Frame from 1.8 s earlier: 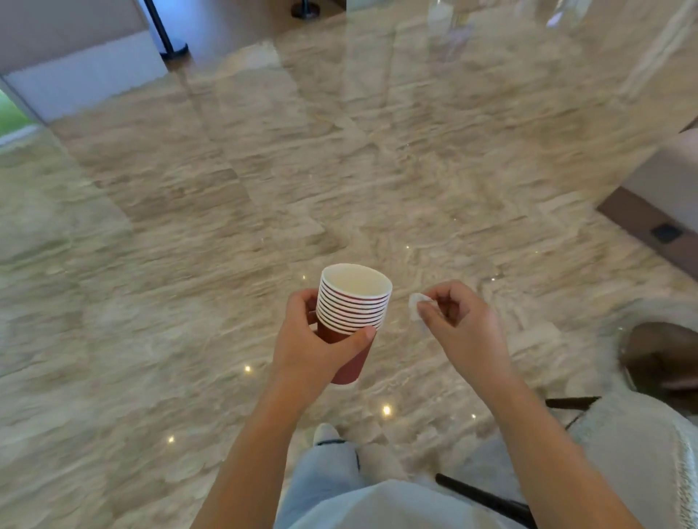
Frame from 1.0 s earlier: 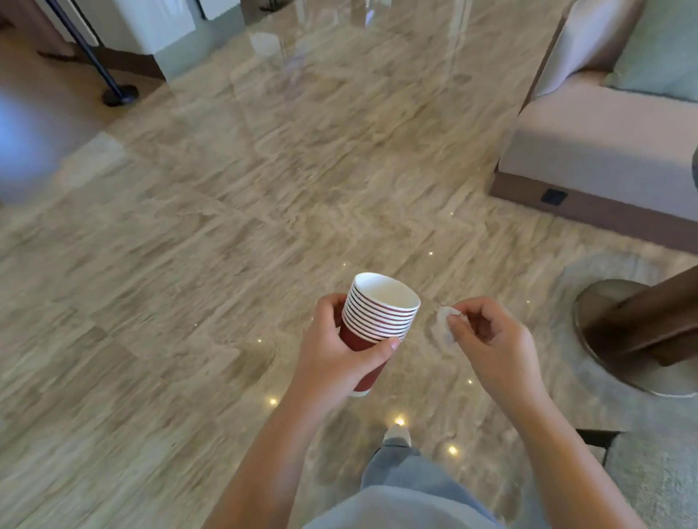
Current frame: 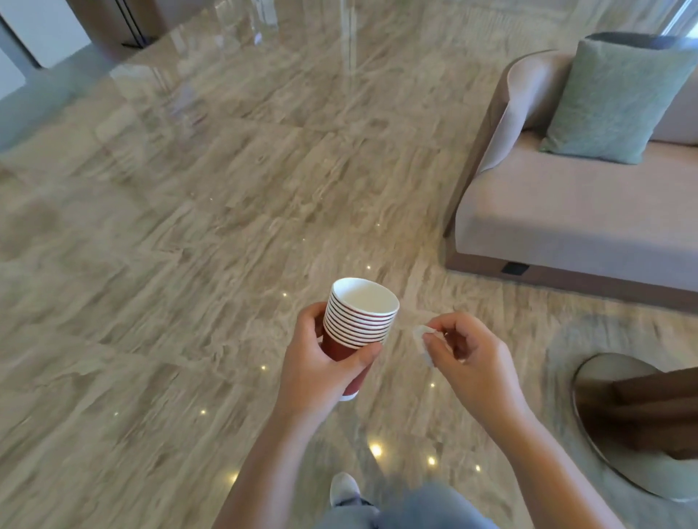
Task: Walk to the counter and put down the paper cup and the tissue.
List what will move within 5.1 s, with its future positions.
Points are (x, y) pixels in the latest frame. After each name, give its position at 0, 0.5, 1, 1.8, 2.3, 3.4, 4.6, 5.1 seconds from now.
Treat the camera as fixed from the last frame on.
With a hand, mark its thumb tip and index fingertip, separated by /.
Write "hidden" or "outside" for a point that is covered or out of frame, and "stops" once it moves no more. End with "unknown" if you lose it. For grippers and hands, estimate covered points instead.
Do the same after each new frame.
stack of red paper cups: (357, 337) (385, 170) (413, 78) (416, 5) outside outside outside outside
small white tissue: (425, 342) (434, 173) (459, 92) (442, 11) outside outside outside outside
left hand: (382, 352)/(340, 311) (401, 171)/(376, 159) (424, 76)/(405, 73) (422, 2)/(412, 3) outside outside outside outside
right hand: (424, 337)/(425, 338) (434, 174)/(435, 164) (459, 95)/(460, 84) (443, 15)/(444, 6) outside outside outside outside

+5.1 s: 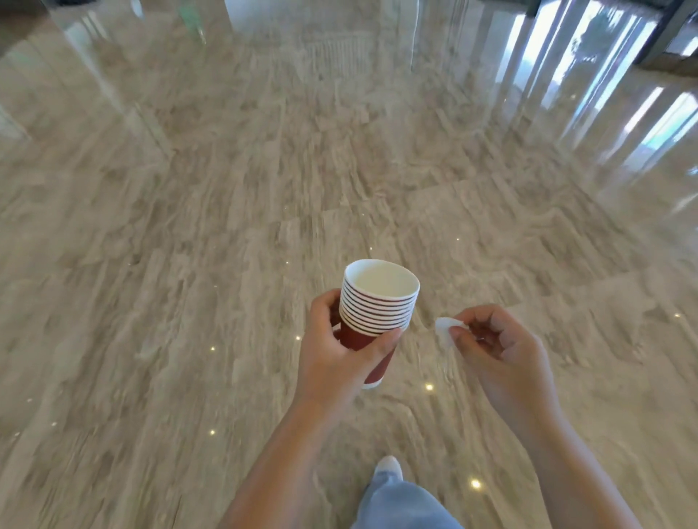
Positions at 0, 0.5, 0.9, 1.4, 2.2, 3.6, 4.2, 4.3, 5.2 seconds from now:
stack of red paper cups: (374, 322) (354, 145) (337, 77) (359, 12) outside outside outside outside outside
small white tissue: (446, 329) (399, 144) (368, 73) (385, 23) outside outside outside outside outside
left hand: (402, 341)/(356, 294) (367, 147)/(345, 136) (348, 80)/(332, 69) (366, 12)/(355, 9) outside outside outside outside outside
right hand: (447, 329)/(450, 325) (400, 148)/(400, 140) (371, 77)/(369, 67) (386, 29)/(386, 16) outside outside outside outside outside

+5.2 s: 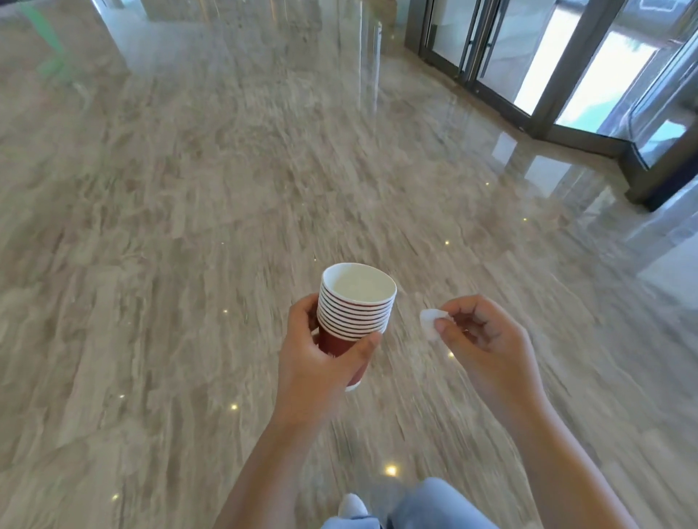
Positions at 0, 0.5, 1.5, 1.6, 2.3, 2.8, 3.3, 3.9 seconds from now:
stack of red paper cups: (352, 325) (374, 130) (302, 19) (302, 19) outside outside outside outside
small white tissue: (432, 323) (420, 144) (326, 13) (327, 12) outside outside outside outside
left hand: (380, 344)/(338, 297) (388, 134)/(365, 121) (310, 22)/(297, 14) (311, 22)/(298, 14) outside outside outside outside
right hand: (431, 323)/(437, 316) (421, 148)/(423, 134) (329, 18)/(326, 6) (329, 16)/(327, 5) outside outside outside outside

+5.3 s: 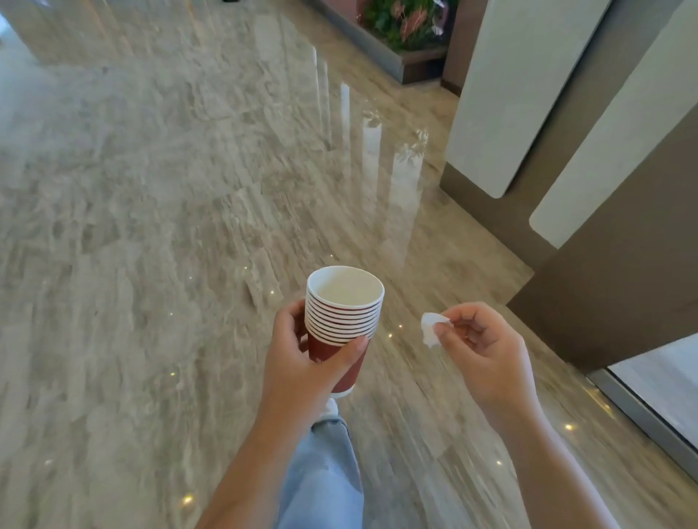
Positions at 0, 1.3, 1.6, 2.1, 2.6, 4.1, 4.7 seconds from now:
stack of red paper cups: (341, 329) (389, 16) (390, 9) outside outside outside outside
small white tissue: (432, 328) (426, 19) (422, 10) outside outside outside outside
left hand: (365, 350)/(324, 303) (398, 15)/(383, 14) (398, 11)/(385, 6) outside outside outside outside
right hand: (434, 325)/(439, 321) (426, 19)/(428, 15) (423, 12)/(423, 6) outside outside outside outside

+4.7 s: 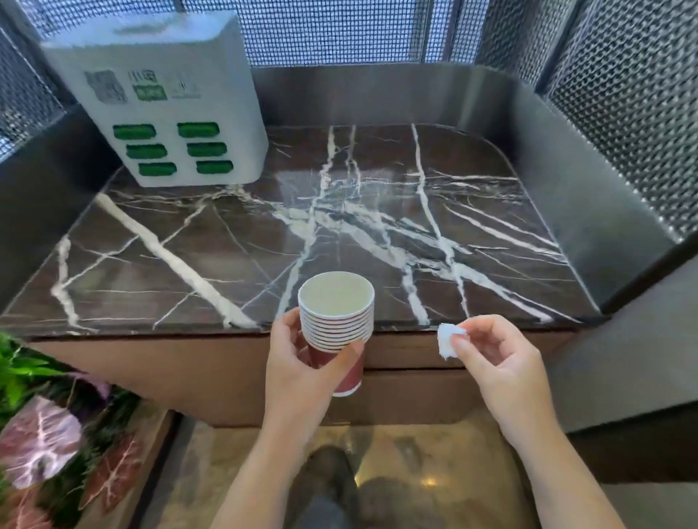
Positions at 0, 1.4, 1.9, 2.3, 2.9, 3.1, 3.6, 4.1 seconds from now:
stack of red paper cups: (336, 332) (334, 126) (337, 103) stops
small white tissue: (449, 340) (385, 121) (384, 114) (385, 105) (391, 118) (393, 139) (390, 175) (402, 225)
left hand: (364, 353)/(318, 309) (350, 133)/(321, 117) (354, 108)/(326, 98) (357, 99)/(328, 94) (358, 109)/(320, 100) (362, 133)/(335, 112) (348, 192)/(338, 171) (350, 230)/(345, 208)
right hand: (449, 336)/(453, 337) (388, 119)/(387, 115) (386, 113)/(385, 108) (387, 104)/(387, 98) (394, 118)/(393, 113) (396, 140)/(395, 135) (392, 174)/(393, 173) (405, 226)/(403, 221)

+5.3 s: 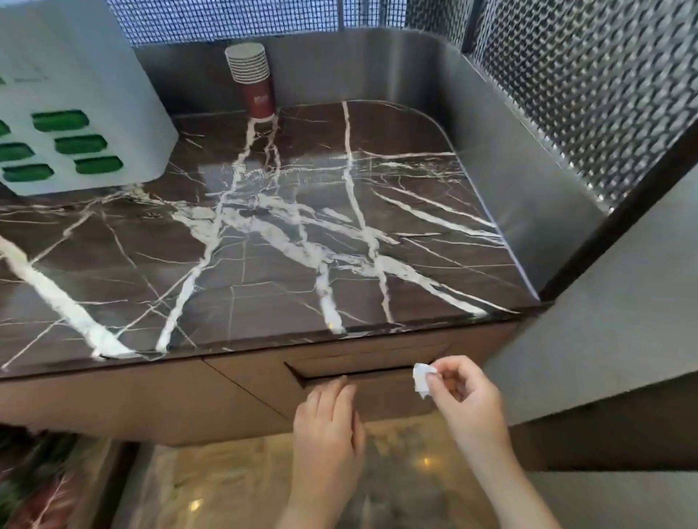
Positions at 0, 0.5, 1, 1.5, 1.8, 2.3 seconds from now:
small white tissue: (423, 378) (390, 391) (376, 393) (375, 371) (376, 350) hidden
wooden trash bin flap: (376, 363) (376, 363) (368, 356) (371, 341) (372, 341) (370, 347)
left hand: (355, 413)/(356, 394) (342, 431)/(339, 398) (338, 423)/(338, 388) (341, 389)/(336, 354) (340, 386)/(334, 352) (342, 396)/(335, 360)
right hand: (426, 375)/(429, 381) (391, 389)/(391, 390) (378, 388)/(377, 391) (379, 365)/(380, 367) (379, 356)/(380, 352) (376, 376)/(376, 368)

